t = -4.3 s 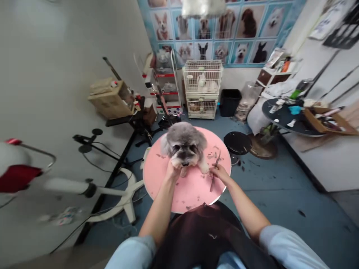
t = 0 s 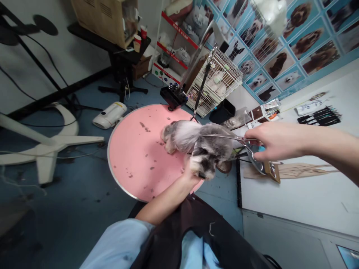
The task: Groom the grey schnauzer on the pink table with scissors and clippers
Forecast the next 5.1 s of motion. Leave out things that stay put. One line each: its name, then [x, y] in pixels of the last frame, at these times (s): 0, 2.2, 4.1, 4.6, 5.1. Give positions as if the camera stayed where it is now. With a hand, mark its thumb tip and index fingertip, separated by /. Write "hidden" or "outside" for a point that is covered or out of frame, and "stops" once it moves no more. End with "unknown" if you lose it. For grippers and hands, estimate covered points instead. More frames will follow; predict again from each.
steel grooming scissors: [238, 140] [230, 145] [235, 145] [233, 140] [234, 139]
grey schnauzer: [197, 143] hidden [207, 138] stops
right hand: [252, 151]/[254, 149] [271, 155]/[264, 157] [248, 156]/[243, 153] [260, 146]/[254, 151] [256, 148]/[252, 151]

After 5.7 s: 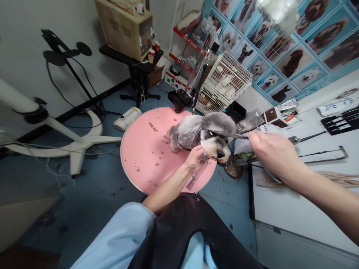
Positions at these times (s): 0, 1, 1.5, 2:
steel grooming scissors: [233, 135] hidden hidden [169, 180]
purple grooming comb: [196, 177] [217, 179] [228, 179] hidden
left hand: [211, 150]/[211, 150] [208, 147]/[209, 144] [214, 147]/[212, 146] [164, 159]/[164, 162]

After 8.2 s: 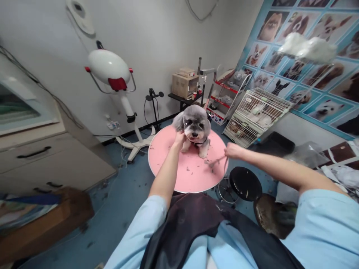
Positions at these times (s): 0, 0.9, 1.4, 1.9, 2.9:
steel grooming scissors: hidden [189, 150] hidden hidden [196, 181]
purple grooming comb: [217, 160] [199, 133] [196, 127] [194, 121] [197, 175]
grey schnauzer: [194, 129] hidden hidden [198, 126] [205, 127]
right hand: [224, 146]/[225, 148] [196, 151]/[194, 154] [192, 141]/[191, 141] [191, 146]/[190, 147] [203, 186]/[201, 187]

